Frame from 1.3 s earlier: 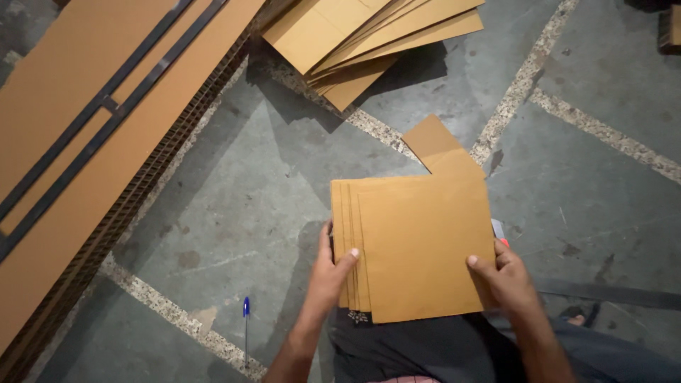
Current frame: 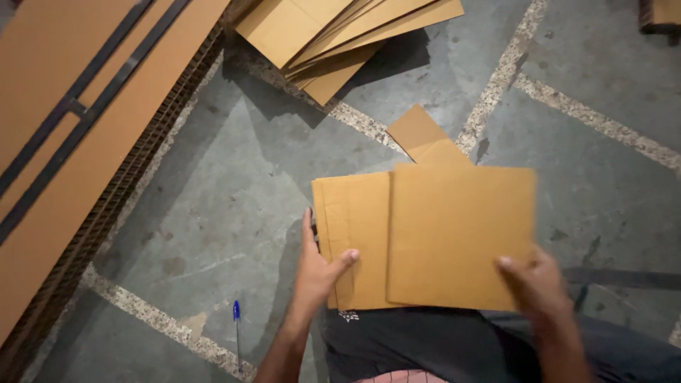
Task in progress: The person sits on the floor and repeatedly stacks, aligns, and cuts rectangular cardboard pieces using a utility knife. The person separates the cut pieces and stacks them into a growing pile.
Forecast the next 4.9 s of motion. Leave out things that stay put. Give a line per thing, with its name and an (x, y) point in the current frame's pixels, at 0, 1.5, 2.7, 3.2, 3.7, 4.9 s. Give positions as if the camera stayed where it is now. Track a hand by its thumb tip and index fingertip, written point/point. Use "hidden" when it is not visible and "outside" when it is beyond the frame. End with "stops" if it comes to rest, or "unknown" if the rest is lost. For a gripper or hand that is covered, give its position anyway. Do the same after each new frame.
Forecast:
fanned bunch of square cardboard sheets: (462, 237) (433, 242) (435, 247) (493, 221) (476, 204) (430, 236)
left hand: (353, 250)/(308, 209) (348, 245)/(320, 210) (338, 243)/(320, 213) (337, 243)/(316, 211) (330, 238)/(316, 209) (349, 241)/(324, 205)
right hand: (504, 259)/(503, 246) (484, 256)/(474, 250) (484, 264)/(473, 256) (542, 244)/(530, 231) (521, 231)/(509, 221) (470, 251)/(463, 245)

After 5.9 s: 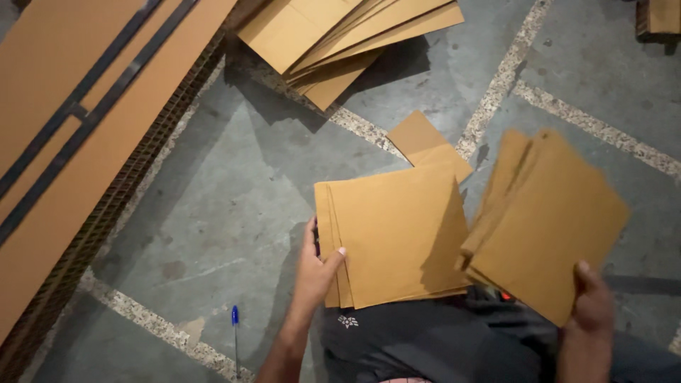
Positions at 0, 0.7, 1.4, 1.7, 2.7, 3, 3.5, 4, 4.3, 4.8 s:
fanned bunch of square cardboard sheets: (547, 226) (478, 231) (436, 236) (512, 230) (487, 236) (454, 254) (526, 241) (505, 251) (467, 255) (504, 249)
stack of square cardboard sheets: (392, 235) (381, 243) stops
left hand: (342, 248)/(321, 213) (339, 244)/(319, 212) (348, 242)/(325, 211) (324, 241)/(322, 215) (328, 240)/(327, 215) (349, 246)/(336, 219) (334, 242)/(331, 219) (346, 244)/(333, 219) (354, 246)/(335, 220) (338, 241)/(335, 217)
right hand: (582, 265)/(567, 247) (524, 260)/(513, 246) (481, 253)/(473, 244) (550, 263)/(538, 246) (524, 264)/(509, 254) (498, 270)/(487, 256) (568, 275)/(554, 262) (554, 282)/(537, 264) (514, 269)/(500, 260) (548, 273)/(528, 257)

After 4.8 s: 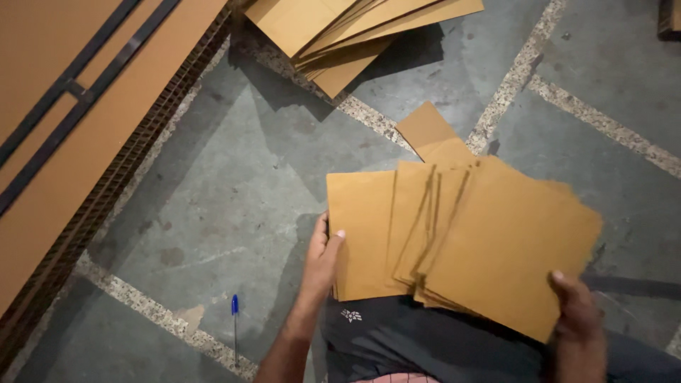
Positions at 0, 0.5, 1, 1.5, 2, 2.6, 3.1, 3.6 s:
fanned bunch of square cardboard sheets: (509, 248) (488, 247) (468, 253) (476, 251) (495, 237) (472, 242) (477, 239) (446, 242)
stack of square cardboard sheets: (388, 234) (391, 238) (389, 237) (388, 235) (391, 233) (392, 232) (396, 235) (421, 243)
left hand: (343, 231)/(341, 207) (355, 235)/(342, 208) (343, 231)/(342, 207) (350, 229)/(344, 209) (355, 233)/(344, 210) (345, 226)/(348, 206) (351, 224)/(353, 210) (386, 235)/(377, 204)
right hand: (552, 274)/(533, 256) (536, 271)/(520, 255) (518, 272)/(500, 261) (516, 270)/(503, 254) (537, 264)/(521, 251) (515, 261)/(497, 252) (526, 256)/(509, 245) (488, 257)/(472, 235)

